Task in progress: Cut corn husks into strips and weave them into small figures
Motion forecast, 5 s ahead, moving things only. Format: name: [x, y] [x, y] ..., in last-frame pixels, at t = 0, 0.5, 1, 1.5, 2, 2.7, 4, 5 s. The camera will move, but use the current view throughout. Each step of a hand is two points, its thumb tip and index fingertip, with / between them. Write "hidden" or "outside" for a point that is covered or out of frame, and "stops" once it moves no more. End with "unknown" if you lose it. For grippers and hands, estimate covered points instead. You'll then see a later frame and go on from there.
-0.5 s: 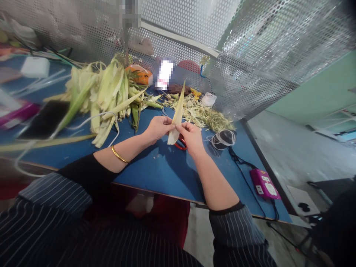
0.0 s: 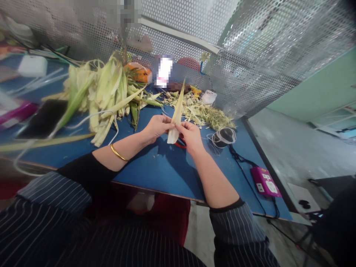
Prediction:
pale corn husk piece: [177, 117] [176, 118] [177, 115] [181, 113] [177, 117] [165, 113] [185, 114] [184, 113]
narrow corn husk strip: hidden hidden hidden hidden [216, 105] [256, 104] hidden hidden
left hand: [176, 127]/[175, 125] [174, 126]/[173, 126] [171, 123]/[171, 124] [168, 121]/[168, 123] [167, 123]/[166, 127] [167, 120]/[164, 122] [175, 127]/[175, 123] [172, 126]/[178, 124]
right hand: [175, 124]/[178, 128] [174, 125]/[176, 129] [171, 126]/[172, 130] [182, 122]/[183, 126] [227, 110]/[223, 115] [229, 117]/[224, 122] [182, 124]/[182, 128] [179, 126]/[181, 130]

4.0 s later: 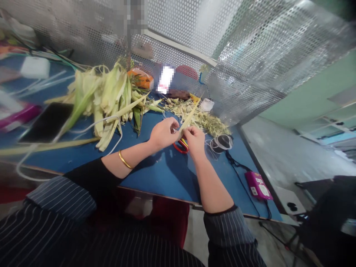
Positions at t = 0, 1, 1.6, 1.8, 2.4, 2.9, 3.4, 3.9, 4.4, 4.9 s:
pale corn husk piece: [187, 121] [186, 120] [181, 118] [181, 118] [184, 121] [181, 120] [182, 119] [176, 125] [174, 118] [180, 127]
left hand: [178, 133]/[178, 129] [175, 132]/[180, 130] [179, 130]/[177, 128] [179, 130]/[177, 129] [180, 132]/[178, 130] [180, 129]/[178, 129] [175, 127]/[173, 129] [172, 128]/[170, 130] [176, 128]/[172, 129] [180, 132]/[178, 133]
right hand: [184, 130]/[184, 134] [182, 132]/[184, 136] [181, 129]/[181, 132] [179, 129]/[181, 132] [179, 131]/[182, 134] [180, 128]/[181, 133] [183, 128]/[183, 132] [223, 119]/[212, 120] [224, 123]/[222, 126] [179, 131]/[180, 135]

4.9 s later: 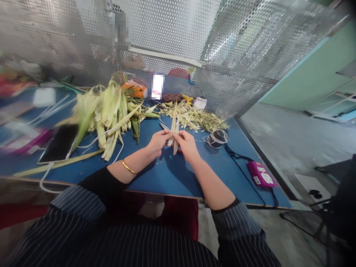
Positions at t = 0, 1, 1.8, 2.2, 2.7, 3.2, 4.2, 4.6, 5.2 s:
pale corn husk piece: [174, 129] [171, 136] [167, 129] [158, 127] [158, 127] [160, 126] [157, 126] [157, 126] [161, 127]
left hand: [175, 134]/[173, 135] [168, 123]/[172, 127] [170, 124]/[171, 130] [158, 119]/[161, 123] [156, 117]/[159, 121] [160, 120]/[166, 120] [160, 120]/[161, 122] [160, 121]/[162, 123] [165, 124]/[166, 127]
right hand: [173, 134]/[175, 137] [169, 140]/[173, 143] [170, 134]/[172, 141] [176, 134]/[173, 131] [176, 134]/[173, 133] [173, 138]/[173, 141] [164, 146]/[166, 145] [165, 145]/[167, 146] [195, 151]/[199, 154]

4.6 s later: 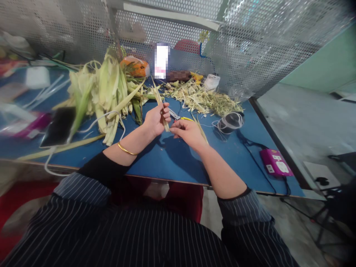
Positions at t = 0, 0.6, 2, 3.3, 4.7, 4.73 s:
pale corn husk piece: [161, 108] [165, 110] [162, 106] [163, 107] [177, 119] [177, 120]
narrow corn husk strip: [202, 131] [202, 131] [202, 131] [202, 131] [179, 124] [179, 125]
narrow corn husk strip: hidden [204, 139] [169, 115] hidden hidden hidden
left hand: [164, 103]/[167, 105] [170, 106]/[171, 109] [166, 103]/[168, 104] [168, 104]/[169, 105] [179, 115]/[182, 119] [179, 116]/[182, 119]
right hand: [169, 130]/[172, 131] [203, 137]/[207, 140] [174, 127]/[176, 127] [171, 133]/[173, 131] [182, 119]/[182, 122] [182, 119]/[182, 122]

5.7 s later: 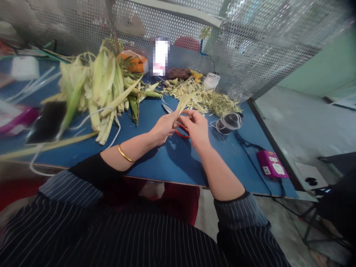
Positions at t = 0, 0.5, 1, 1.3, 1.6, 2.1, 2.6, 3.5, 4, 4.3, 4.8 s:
pale corn husk piece: [177, 113] [188, 114] [186, 116] [185, 116] [183, 116] [181, 118] [181, 118] [176, 115] [174, 114] stops
thin white thread: hidden hidden hidden hidden hidden hidden hidden hidden [184, 118] [194, 116] [195, 116]
left hand: [181, 111]/[181, 121] [184, 118]/[179, 126] [183, 115]/[182, 126] [182, 115]/[179, 125] [183, 116]/[179, 125] [180, 120]/[179, 128] [181, 119]/[181, 127] [176, 115]/[178, 121] stops
right hand: [181, 117]/[182, 114] [196, 107]/[195, 108] [189, 111]/[189, 113] [194, 110]/[195, 111] [187, 113]/[187, 116] [186, 114]/[186, 116] [185, 115]/[186, 116] [200, 109]/[198, 111] [195, 115]/[194, 117] [209, 118]/[209, 114] [209, 118]/[206, 118]

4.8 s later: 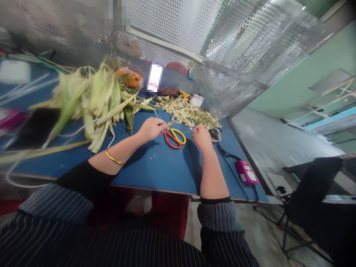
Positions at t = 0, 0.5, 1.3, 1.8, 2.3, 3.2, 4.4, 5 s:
red and yellow scissors: [174, 137] [174, 137] [174, 137] [171, 137] [190, 162] [189, 149] [203, 147] [203, 147]
pale corn husk piece: [165, 127] [162, 126] [151, 134] [149, 132] [149, 132] [149, 124] [158, 126] [166, 124]
thin white thread: [184, 129] [169, 128] hidden hidden [168, 126] [162, 126] [170, 122] [177, 121]
left hand: [167, 127]/[167, 131] [168, 127]/[167, 130] [164, 127]/[164, 130] [163, 123]/[160, 126] [162, 122]/[160, 126] [161, 118]/[161, 122] [169, 120]/[170, 124] [169, 124]/[171, 128]
right hand: [196, 131]/[193, 131] [176, 133]/[174, 135] [156, 148]/[155, 147] [179, 145]/[178, 133] [190, 159]/[185, 158] [191, 149]/[196, 143] [175, 122]/[173, 126] [184, 118]/[183, 123]

